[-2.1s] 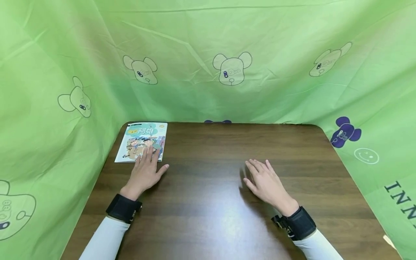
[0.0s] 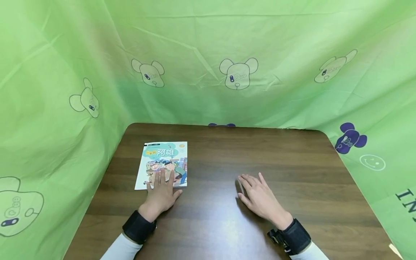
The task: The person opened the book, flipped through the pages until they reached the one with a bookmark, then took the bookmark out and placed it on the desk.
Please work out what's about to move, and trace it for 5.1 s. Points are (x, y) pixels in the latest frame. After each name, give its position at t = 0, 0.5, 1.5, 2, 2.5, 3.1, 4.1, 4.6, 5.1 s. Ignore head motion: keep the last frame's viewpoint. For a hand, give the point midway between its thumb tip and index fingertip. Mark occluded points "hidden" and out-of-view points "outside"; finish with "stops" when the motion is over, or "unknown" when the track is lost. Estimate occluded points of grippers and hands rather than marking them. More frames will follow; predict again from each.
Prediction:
illustrated children's book: (162, 165) (177, 174) (200, 186) (200, 186) (200, 186) (199, 185) (201, 186) (202, 186) (198, 185)
left hand: (180, 182) (195, 195) (220, 213) (221, 214) (219, 214) (216, 210) (208, 198) (197, 189) (179, 184)
right hand: (243, 187) (239, 190) (231, 201) (230, 203) (228, 207) (227, 207) (225, 190) (219, 197) (222, 199)

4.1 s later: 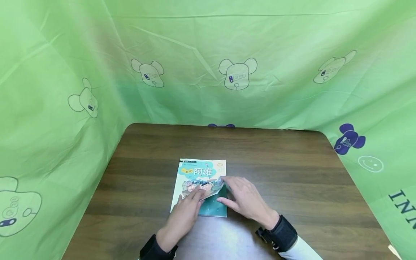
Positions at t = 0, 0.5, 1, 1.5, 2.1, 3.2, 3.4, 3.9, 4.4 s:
illustrated children's book: (200, 186) (201, 186) (196, 185) (185, 182) (190, 183) stops
left hand: (207, 199) (196, 189) (178, 184) (166, 183) (178, 199) (193, 201) (193, 201) (200, 200) unknown
right hand: (224, 191) (219, 197) (221, 200) (226, 200) (232, 200) (233, 199) (232, 197) (232, 195) (231, 193)

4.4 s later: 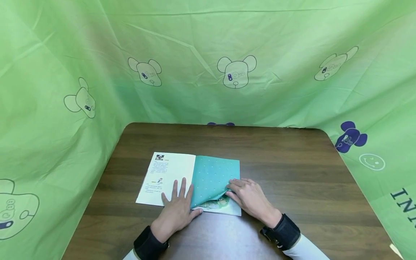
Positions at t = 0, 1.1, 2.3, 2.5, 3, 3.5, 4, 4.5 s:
right hand: (230, 192) (233, 188) (226, 201) (226, 201) (225, 203) (224, 203) (224, 199) (227, 197)

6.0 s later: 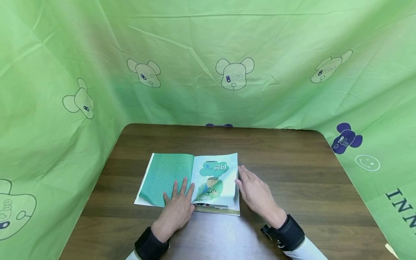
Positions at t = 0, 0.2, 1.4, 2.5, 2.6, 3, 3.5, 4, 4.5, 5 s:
left hand: (197, 196) (197, 193) (179, 182) (194, 196) (197, 196) (203, 200) (204, 197) (202, 198) (200, 196) (194, 190)
right hand: (242, 175) (238, 182) (229, 200) (224, 200) (224, 200) (223, 197) (224, 195) (224, 190) (236, 176) (229, 190)

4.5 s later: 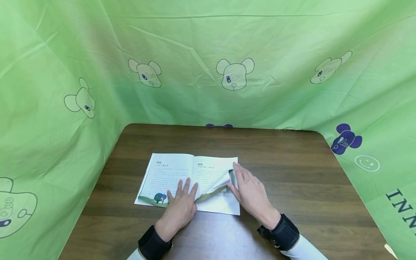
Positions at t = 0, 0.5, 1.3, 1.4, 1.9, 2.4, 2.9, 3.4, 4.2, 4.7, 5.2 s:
left hand: (200, 196) (194, 190) (182, 181) (183, 182) (188, 192) (200, 197) (204, 202) (203, 199) (192, 185) (176, 178) (179, 184)
right hand: (236, 176) (228, 190) (225, 201) (225, 201) (224, 202) (224, 200) (224, 196) (226, 189) (234, 172) (229, 176) (225, 176)

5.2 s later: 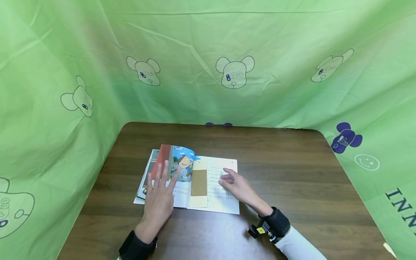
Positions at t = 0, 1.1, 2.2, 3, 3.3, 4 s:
brown and cream bookmark: (199, 183) (199, 183) (197, 182) (208, 179) (222, 178) (257, 182)
left hand: (178, 184) (168, 194) (167, 195) (165, 196) unknown
right hand: (225, 176) (216, 173) (203, 180) (217, 178) (231, 177) (266, 181)

